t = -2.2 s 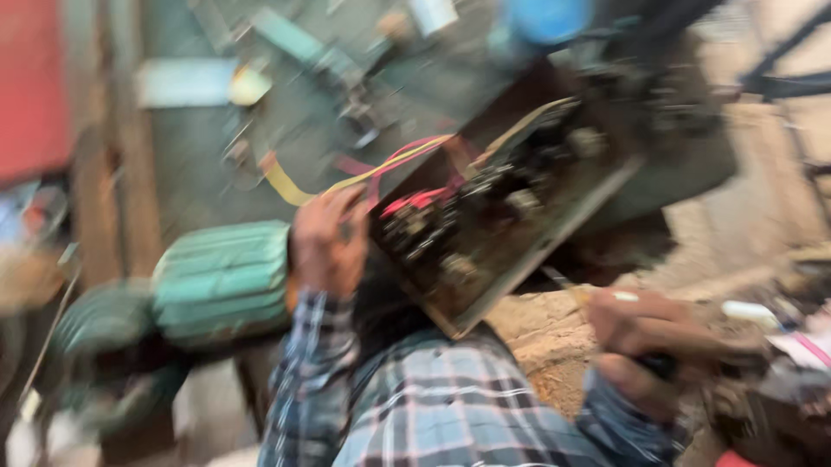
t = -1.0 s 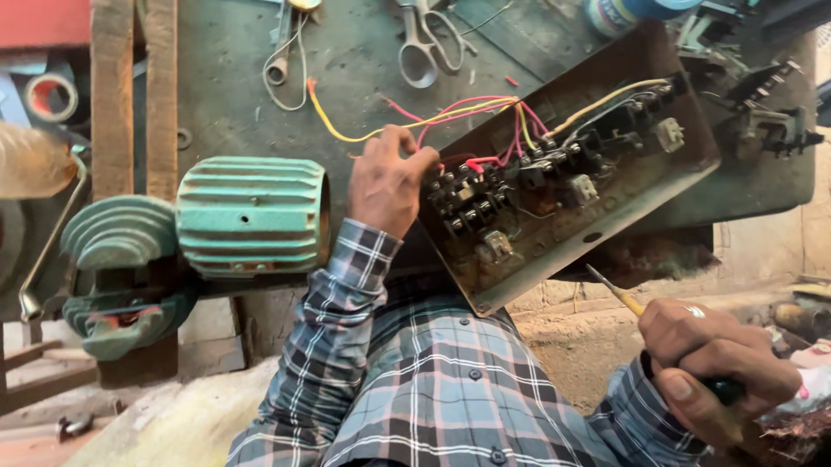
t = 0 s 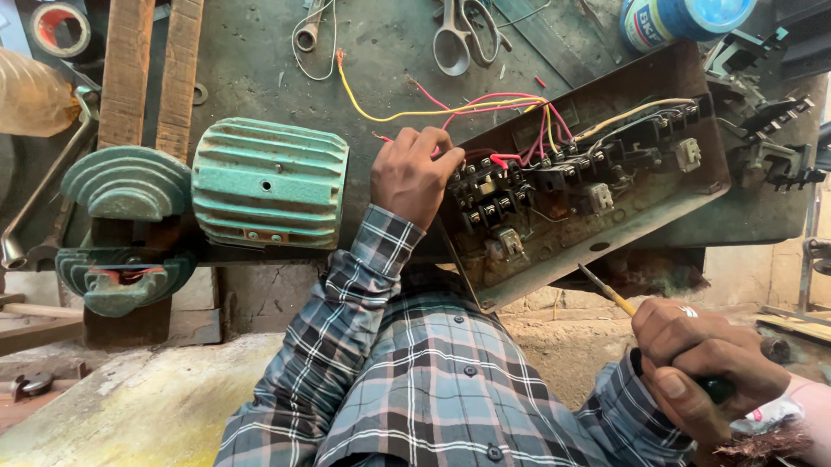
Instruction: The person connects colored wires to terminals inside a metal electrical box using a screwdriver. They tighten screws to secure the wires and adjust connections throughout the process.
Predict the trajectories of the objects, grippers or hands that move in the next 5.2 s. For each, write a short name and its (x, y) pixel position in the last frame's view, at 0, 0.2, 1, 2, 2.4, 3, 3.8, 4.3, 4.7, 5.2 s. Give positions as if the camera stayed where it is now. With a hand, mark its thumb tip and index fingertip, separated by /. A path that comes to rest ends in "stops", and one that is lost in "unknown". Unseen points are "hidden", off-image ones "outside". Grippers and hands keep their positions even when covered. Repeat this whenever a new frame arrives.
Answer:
green-handled screwdriver: (640, 315) (641, 315) (639, 299) (660, 325) (628, 296) (632, 295) (633, 302) stops
left hand: (447, 163)/(458, 155) (451, 165)/(457, 159) (438, 178)/(460, 163) (411, 187)/(435, 169) (421, 197)/(427, 177) (427, 184)/(430, 174) (432, 190)/(437, 171) (440, 187)/(439, 179) stops
right hand: (662, 374)/(676, 381) (666, 378)/(677, 382) (662, 355)/(675, 362) (622, 360)/(649, 363) (643, 355)/(663, 360) (617, 354)/(647, 360) (644, 358)/(671, 366) (656, 368)/(674, 377) (656, 365)/(673, 373) (658, 363)/(675, 369)

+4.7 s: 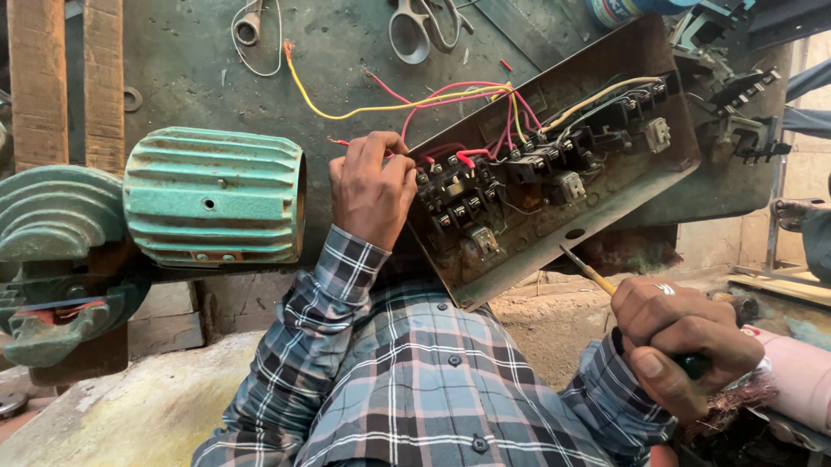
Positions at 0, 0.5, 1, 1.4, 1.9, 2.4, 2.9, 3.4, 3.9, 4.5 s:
green-handled screwdriver: (621, 296) (620, 292) (617, 286) (613, 281) (615, 281) (615, 279) (584, 254) (464, 206) (430, 197) (411, 207)
left hand: (415, 175)/(411, 169) (420, 178)/(418, 170) (407, 186)/(424, 167) (406, 189)/(421, 169) (407, 190)/(415, 162) (412, 188)/(422, 176) (416, 219)/(418, 175) stops
right hand: (639, 354)/(654, 359) (642, 353)/(657, 355) (639, 347)/(655, 348) (634, 335)/(653, 342) (638, 339)/(656, 341) (641, 338)/(657, 342) (779, 378)/(718, 335) (569, 244)/(541, 250) (500, 202)/(493, 211) (457, 260)/(466, 204)

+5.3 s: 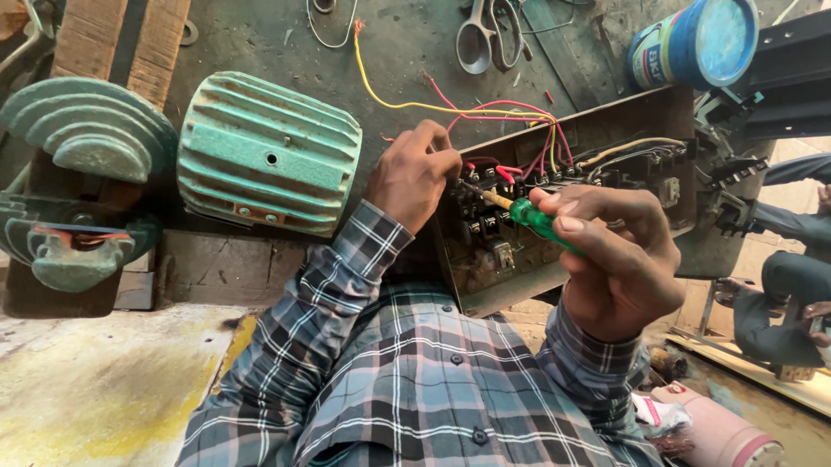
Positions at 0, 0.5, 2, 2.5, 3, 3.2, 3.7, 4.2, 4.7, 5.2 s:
green-handled screwdriver: (512, 206) (522, 210) (512, 191) (508, 184) (498, 192) (496, 190) (503, 207) (510, 214) (508, 219) (501, 212)
left hand: (445, 172)/(457, 168) (445, 181)/(457, 175) (444, 182)/(448, 167) (442, 184)/(451, 167) (443, 190)/(454, 173) stops
right hand: (569, 251)/(567, 217) (578, 247)/(571, 218) (583, 240)/(584, 210) (587, 230)/(612, 206) (508, 229)/(566, 222) (512, 230)/(562, 213) (506, 234)/(555, 222) (510, 242)/(560, 216) (519, 240)/(567, 227) (534, 242)/(539, 219)

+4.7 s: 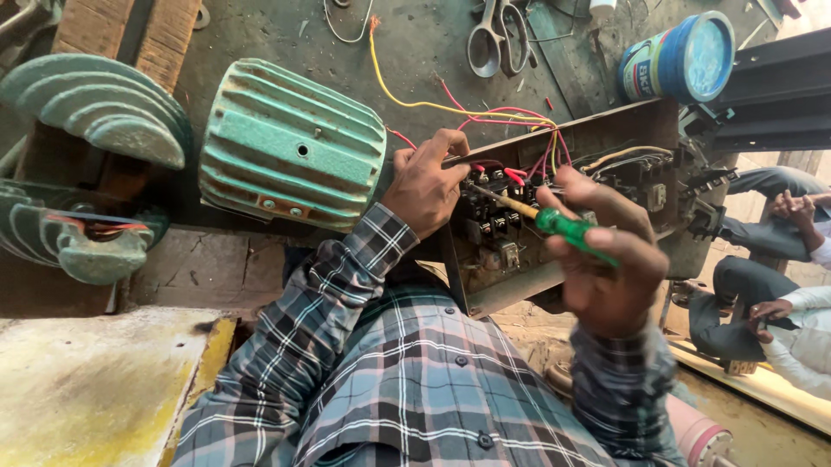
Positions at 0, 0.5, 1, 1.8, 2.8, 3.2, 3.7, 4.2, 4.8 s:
green-handled screwdriver: (538, 215) (531, 209) (524, 202) (531, 200) (521, 198) (526, 203) (524, 212) (501, 212) (516, 211)
short dark red wire: (487, 162) (485, 159) (480, 157) (477, 154) (475, 154) (473, 151) (472, 155) (475, 155) (480, 156)
left hand: (457, 188)/(467, 176) (455, 186)/(463, 176) (453, 181)/(457, 176) (449, 173)/(456, 163) (450, 172)/(453, 166) (450, 167)/(451, 163) (449, 168)/(451, 163) (447, 171)/(451, 163) (443, 176)/(455, 163)
right hand: (544, 235)/(601, 224) (559, 238)/(571, 216) (540, 227)/(567, 197) (543, 224)/(590, 208) (529, 207)/(569, 189) (538, 218)/(570, 197) (526, 230)/(550, 203) (511, 235)/(519, 190) (536, 248)/(542, 208)

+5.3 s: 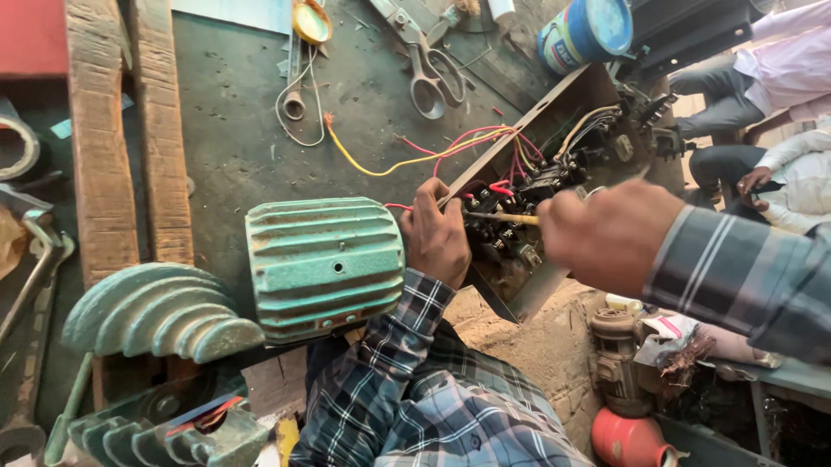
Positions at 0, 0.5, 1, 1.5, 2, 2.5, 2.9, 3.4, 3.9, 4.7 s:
green-handled screwdriver: (541, 221) (539, 221) (542, 222) (534, 212) (540, 215) (625, 235) (672, 249) (663, 237) (649, 222) (641, 189)
left hand: (460, 212)/(459, 201) (460, 215)/(460, 205) (460, 215)/(461, 205) (462, 214)/(462, 205) (459, 215)/(460, 204) (447, 230)/(451, 205) (460, 217)/(470, 198) (458, 207)/(465, 197) (461, 210)/(462, 200) (457, 216)/(458, 202)
right hand: (563, 240)/(583, 220) (564, 233)/(582, 211) (569, 229)/(569, 205) (555, 221)/(579, 203) (541, 231)/(578, 215) (630, 268)/(639, 227) (671, 269)/(680, 239) (666, 254)/(669, 227) (651, 237)/(652, 210) (635, 206)/(638, 179)

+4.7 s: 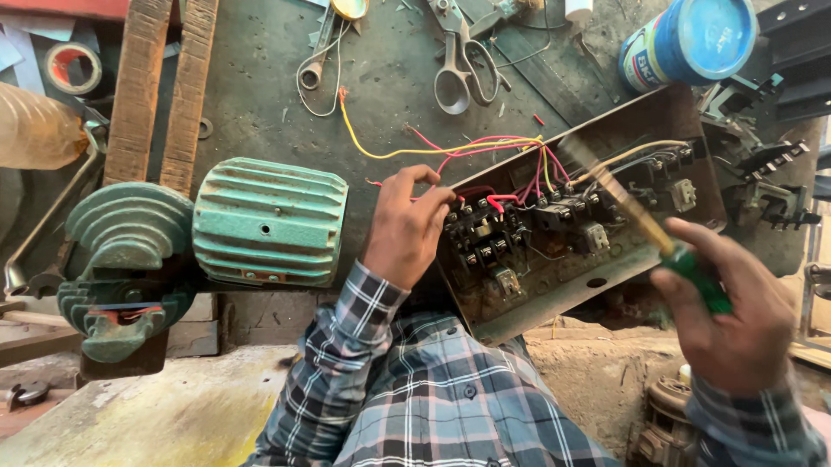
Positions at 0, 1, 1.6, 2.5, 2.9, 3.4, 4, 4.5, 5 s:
green-handled screwdriver: (665, 246) (465, 189) (465, 188) (458, 187) (457, 183) (471, 181) (566, 224) (582, 250) (590, 253)
left hand: (444, 209)/(448, 194) (439, 216)/(455, 193) (437, 213)/(454, 199) (436, 215)/(454, 199) (440, 210)/(454, 193) (437, 218)/(458, 191) (451, 209)/(464, 189) (468, 200)/(463, 202) (466, 200)/(458, 204)
right hand: (648, 265)/(668, 233) (470, 200)/(477, 190) (476, 196)/(477, 186) (464, 198)/(472, 187) (471, 194)/(474, 185) (478, 195)/(483, 179) (562, 246)/(565, 204) (574, 268)/(577, 229) (583, 270)/(587, 231)

